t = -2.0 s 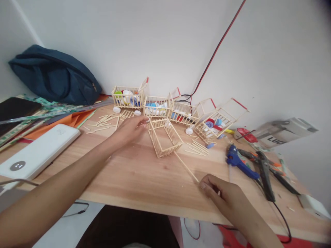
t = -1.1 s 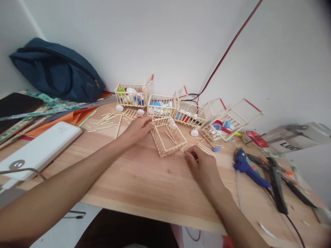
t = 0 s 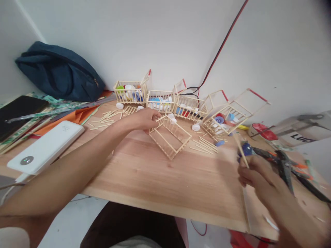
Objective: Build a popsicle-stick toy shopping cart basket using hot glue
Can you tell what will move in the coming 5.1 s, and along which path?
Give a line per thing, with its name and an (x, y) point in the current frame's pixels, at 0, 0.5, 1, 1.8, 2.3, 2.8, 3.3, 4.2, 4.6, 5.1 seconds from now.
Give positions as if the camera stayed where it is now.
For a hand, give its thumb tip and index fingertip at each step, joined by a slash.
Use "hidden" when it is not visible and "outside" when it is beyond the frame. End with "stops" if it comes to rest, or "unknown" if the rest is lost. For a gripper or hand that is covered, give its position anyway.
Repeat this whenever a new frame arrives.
long wooden stick: (184, 132) (186, 119) (182, 120) (224, 104) (178, 136) (171, 140) stops
left hand: (158, 127)/(162, 124) (157, 123)/(163, 120) (152, 128)/(159, 125) (155, 117)/(158, 118) (150, 119)/(155, 120) (152, 125)/(152, 128) (150, 128)/(150, 128) stops

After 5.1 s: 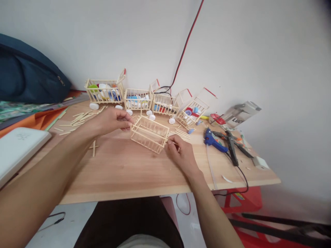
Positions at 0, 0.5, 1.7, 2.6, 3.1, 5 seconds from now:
long wooden stick: (153, 133) (152, 133) (153, 135) (153, 136) (157, 135) (128, 177)
left hand: (133, 125)/(133, 124) (131, 126)/(132, 125) (130, 126)/(133, 125) (130, 126)/(134, 126) (127, 122)/(132, 122) (146, 168)/(145, 173)

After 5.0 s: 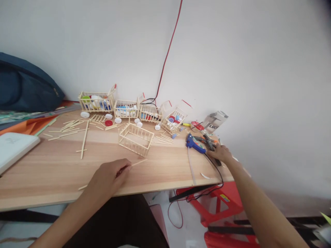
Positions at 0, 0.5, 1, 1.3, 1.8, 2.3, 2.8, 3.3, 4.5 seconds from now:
long wooden stick: (114, 174) (122, 163) (126, 157) (122, 151) (114, 157) (105, 164) (106, 164) (88, 170) (64, 150)
black cutting pliers: hidden hidden (193, 157) (150, 166) (134, 161) (132, 162) (133, 163) (116, 168) (82, 148)
left hand: (130, 166)/(130, 172) (128, 161)/(127, 166) (132, 154)/(131, 163) (125, 151)/(123, 156) (125, 154)/(127, 158) (122, 154)/(122, 160) (123, 155)/(123, 164) (108, 158)/(113, 163) (65, 149)/(73, 151)

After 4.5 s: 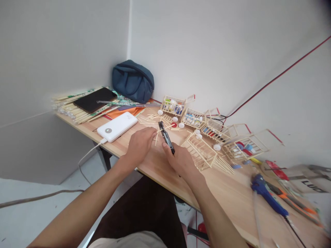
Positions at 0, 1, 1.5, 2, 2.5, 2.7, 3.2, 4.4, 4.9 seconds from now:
long wooden stick: (154, 134) (150, 133) (149, 132) (146, 131) (154, 122) (160, 119) (188, 124) (187, 128) (188, 125)
long wooden stick: (157, 135) (157, 135) (157, 135) (157, 135) (158, 123) (163, 118) (185, 130) (188, 121) (188, 120)
black cutting pliers: (167, 138) (161, 137) (160, 136) (164, 136) (213, 157) (251, 166) (229, 149) (231, 155) (205, 140)
left hand: (156, 134)/(157, 137) (151, 135)/(153, 139) (150, 134)/(151, 140) (146, 131)/(149, 135) (158, 127)/(158, 127) (162, 124)/(163, 124) (188, 133)/(189, 130) (189, 122)/(192, 121) (190, 122)/(192, 119)
right hand: (164, 144)/(167, 150) (159, 142)/(163, 150) (157, 141)/(163, 150) (162, 140)/(166, 151) (207, 159)/(197, 164) (237, 163)/(227, 166) (221, 154)/(216, 155) (214, 155)/(210, 159) (188, 141)/(188, 144)

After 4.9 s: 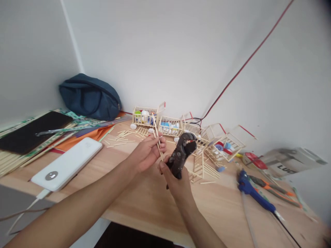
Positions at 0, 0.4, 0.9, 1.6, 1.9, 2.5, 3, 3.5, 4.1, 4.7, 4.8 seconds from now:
long wooden stick: (158, 143) (158, 146) (160, 144) (159, 145) (156, 146) (157, 145) (158, 144) (144, 146) (116, 204) (107, 214) (106, 214)
long wooden stick: (158, 136) (158, 140) (160, 135) (158, 134) (154, 138) (156, 137) (158, 135) (142, 144) (102, 235) (90, 247) (90, 247)
black cutting pliers: (179, 157) (185, 162) (181, 161) (176, 162) (174, 163) (175, 163) (173, 161) (163, 166) (157, 190) (152, 194) (151, 194)
left hand: (161, 138)/(162, 135) (163, 140)/(165, 136) (168, 141)/(168, 141) (165, 136)/(170, 135) (161, 137)/(165, 136) (162, 137)/(167, 136) (167, 137)/(170, 137) (152, 138)/(153, 144) (134, 189)/(137, 195) (129, 198)/(134, 202) (129, 199)/(134, 201)
right hand: (161, 164)/(162, 166) (163, 167)/(165, 166) (163, 165)/(162, 172) (159, 165)/(158, 175) (157, 169)/(156, 170) (158, 166)/(158, 174) (158, 166)/(158, 173) (152, 176)/(149, 175) (158, 195)/(156, 207) (152, 198)/(146, 205) (151, 198)/(147, 207)

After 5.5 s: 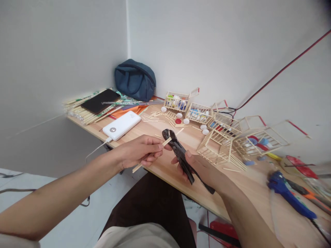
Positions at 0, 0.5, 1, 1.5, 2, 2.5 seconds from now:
black cutting pliers: (181, 156) (181, 154) (180, 155) (180, 154) (180, 153) (176, 147)
left hand: (170, 147)/(168, 153) (169, 148)/(166, 153) (167, 149)/(167, 154) (167, 149)/(166, 154) (170, 149)/(163, 155) (166, 147)/(160, 154)
right hand: (185, 151)/(172, 164) (185, 152)/(176, 164) (183, 152)/(175, 165) (181, 153)/(177, 166) (181, 153)/(179, 165) (176, 149)/(178, 165)

